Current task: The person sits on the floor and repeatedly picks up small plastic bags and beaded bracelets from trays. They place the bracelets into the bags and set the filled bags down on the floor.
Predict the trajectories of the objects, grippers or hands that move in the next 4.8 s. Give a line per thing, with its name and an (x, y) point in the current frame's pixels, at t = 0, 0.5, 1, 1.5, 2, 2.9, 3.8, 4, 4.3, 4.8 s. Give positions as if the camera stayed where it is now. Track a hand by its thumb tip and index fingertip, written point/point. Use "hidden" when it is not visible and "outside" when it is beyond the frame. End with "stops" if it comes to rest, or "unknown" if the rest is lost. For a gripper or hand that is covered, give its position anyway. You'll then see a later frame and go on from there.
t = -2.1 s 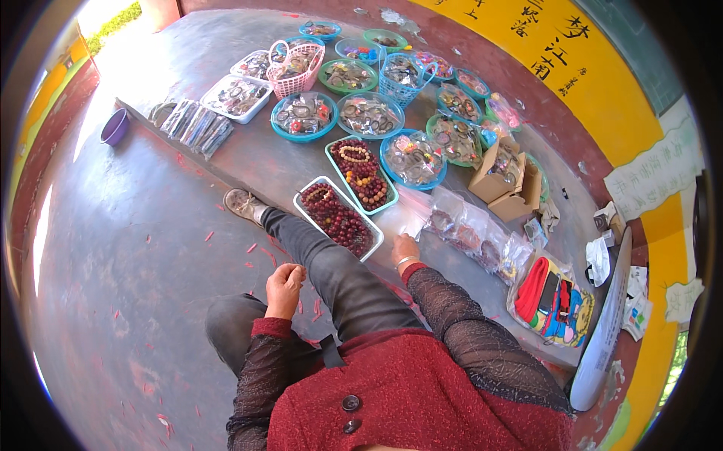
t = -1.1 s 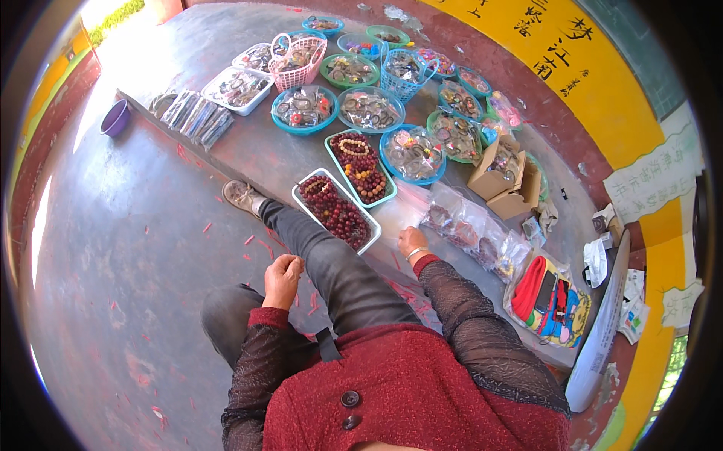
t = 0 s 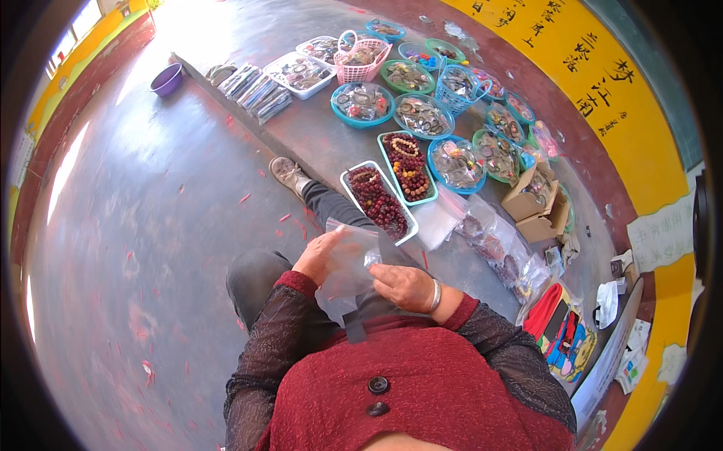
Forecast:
clear zip plastic bag: (350, 262) (356, 270) (355, 257) (345, 251) (353, 256) (353, 269) (346, 282) (349, 280) (352, 281) (341, 280)
left hand: (337, 227)/(352, 234) (349, 261)/(360, 256) (326, 242)/(326, 234) (358, 258)/(361, 262) (357, 264)/(359, 262) (337, 259)/(339, 242) (333, 268)/(330, 270) (339, 270)/(337, 270) (341, 271)/(340, 272) (332, 265)/(331, 266)
right hand: (384, 289)/(379, 282) (389, 256)/(388, 233) (378, 256)/(374, 255) (360, 260)/(363, 261) (368, 258)/(364, 260) (366, 261)/(368, 257) (348, 295)/(345, 282) (343, 296)/(345, 290) (346, 292)/(348, 290) (346, 298)/(339, 286)

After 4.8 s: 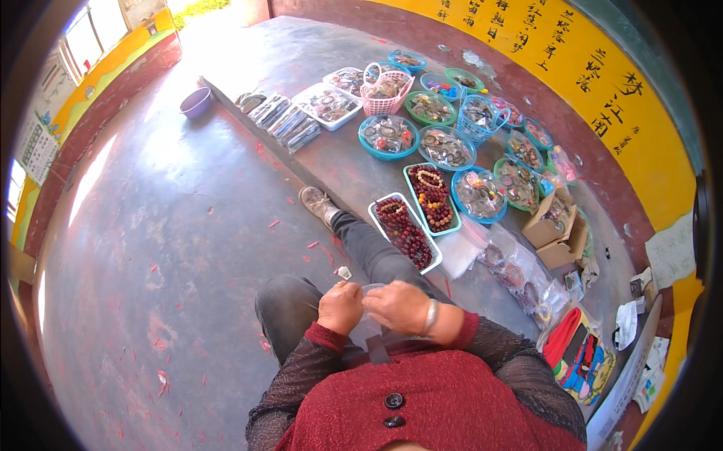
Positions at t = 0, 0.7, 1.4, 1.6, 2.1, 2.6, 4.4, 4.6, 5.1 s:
clear zip plastic bag: (368, 307) (357, 275) (344, 245) (345, 244) (349, 247) (358, 261) (366, 274) stops
dark red beaded bracelet: hidden hidden hidden hidden (387, 213) (405, 214) (364, 274) (365, 276) (365, 287)
left hand: (359, 292)/(358, 293) (339, 271)/(337, 269) (322, 245)/(320, 244) (325, 244)/(323, 243) (330, 245)/(328, 245) (341, 251)/(340, 251) (360, 268)/(361, 264) (359, 268)/(359, 266) (344, 265)/(350, 268)
right hand: (372, 323)/(367, 312) outside (422, 220)/(421, 210) (405, 222)/(404, 213) (387, 220)/(391, 216) (416, 212)/(409, 203) (376, 271)/(371, 262) (381, 276)/(373, 262) (383, 290)/(373, 277)

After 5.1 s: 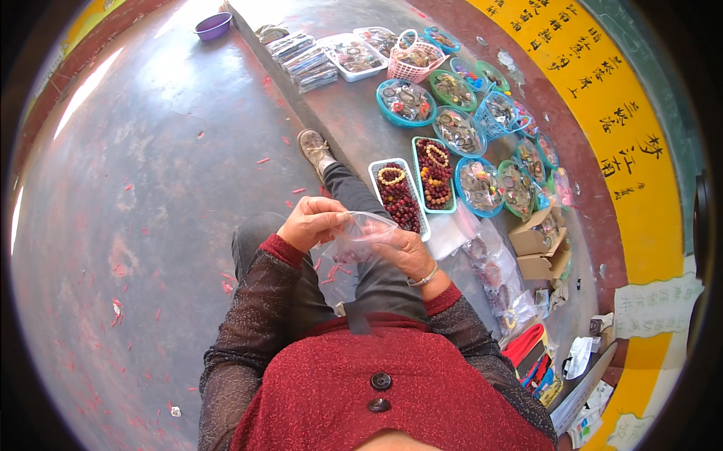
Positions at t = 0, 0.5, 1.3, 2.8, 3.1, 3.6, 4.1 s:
clear zip plastic bag: (361, 237) (382, 200) (381, 201) (398, 241) (459, 244) (503, 265) (492, 258)
dark red beaded bracelet: (357, 245) (374, 226) (379, 223) (409, 265) (459, 258) (499, 270) (486, 261)
left hand: (341, 216)/(347, 221) (352, 209)/(373, 215) (348, 215)/(360, 207) (371, 255)/(375, 254) (366, 253)/(369, 255) (364, 257)/(365, 259) (363, 258)/(363, 261)
right hand: (375, 252)/(367, 237) (413, 194)/(396, 187) (388, 233)/(382, 218) (409, 253)/(401, 246) (463, 255)/(458, 251) (507, 266)/(504, 266) (484, 252)/(481, 252)

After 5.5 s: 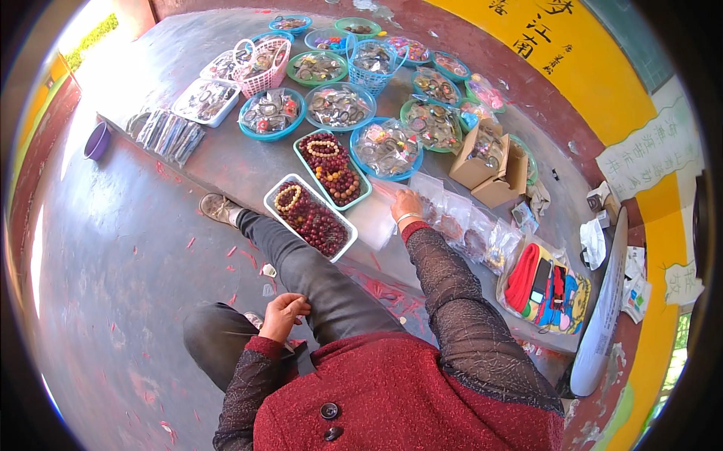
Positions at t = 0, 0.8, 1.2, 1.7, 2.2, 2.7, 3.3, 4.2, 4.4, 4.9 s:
clear zip plastic bag: (382, 212) (384, 210) (383, 204) (281, 258) (274, 277) (280, 283) (271, 280) (281, 283) stops
left hand: (300, 298)/(304, 299) (302, 298)/(305, 299) (298, 294)/(303, 294) (272, 295)/(276, 293) (269, 296)/(278, 292) (274, 295)/(282, 293) (276, 296)/(283, 291) (263, 300)/(244, 282) (264, 304)/(265, 288) (270, 301)/(267, 291)
right hand: (394, 202)/(398, 196) (403, 201)/(404, 202) (389, 200)/(391, 200) (276, 296)/(282, 295) (282, 299)/(285, 299) (287, 291)/(285, 291) (281, 303)/(282, 295) (287, 305)/(282, 299) (291, 302)/(282, 295) (281, 323)/(271, 311)

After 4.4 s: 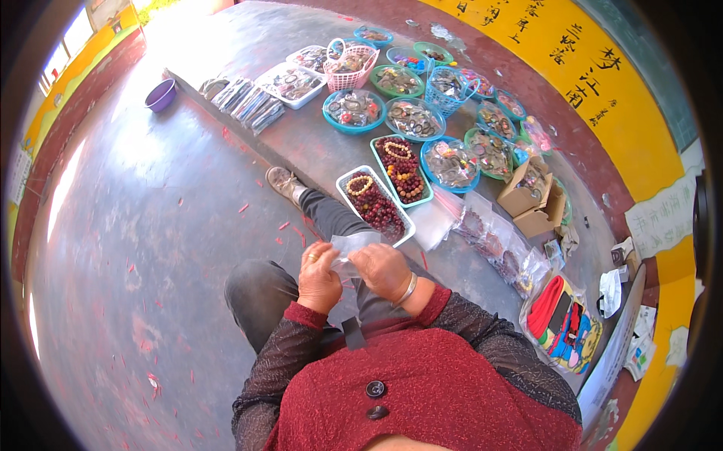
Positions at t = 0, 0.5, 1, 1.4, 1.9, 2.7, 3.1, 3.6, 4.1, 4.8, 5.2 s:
clear zip plastic bag: (354, 251) (356, 249) (343, 262) (345, 267) (359, 250) (357, 257) (352, 255) (338, 278) stops
left hand: (329, 266)/(336, 250) (335, 264)/(335, 254) (343, 269)/(344, 259) (349, 273)/(347, 261) (312, 245)/(316, 230) (321, 248)/(341, 245) (317, 246)/(334, 243) (333, 267)/(332, 251) (336, 274)/(337, 268) (335, 275)/(332, 271) (327, 262)/(327, 258)
right hand: (359, 267)/(354, 257) (348, 282)/(342, 268) (348, 285)/(343, 276) (352, 279)/(352, 279) (393, 231)/(369, 236) (398, 234)/(368, 231) (394, 255)/(374, 230) (346, 282)/(333, 268) (346, 288)/(347, 286) (338, 277)/(337, 272) (337, 281)/(335, 276)

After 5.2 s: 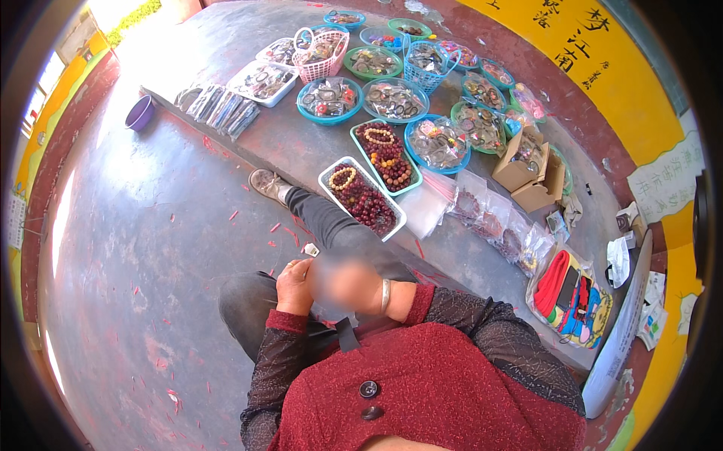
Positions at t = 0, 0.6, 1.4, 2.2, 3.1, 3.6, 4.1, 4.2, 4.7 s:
dark red beaded bracelet: hidden (381, 210) (378, 205) (386, 235) (354, 246) (326, 268) (320, 271) (320, 271) (327, 275)
right hand: (325, 287)/(322, 282) (384, 209)/(387, 200) (386, 197)/(388, 194) (404, 208)/(378, 206) (368, 251)/(359, 242) (339, 270)/(333, 264) (331, 267)/(320, 261) (332, 267)/(323, 261) (360, 252)/(342, 234)

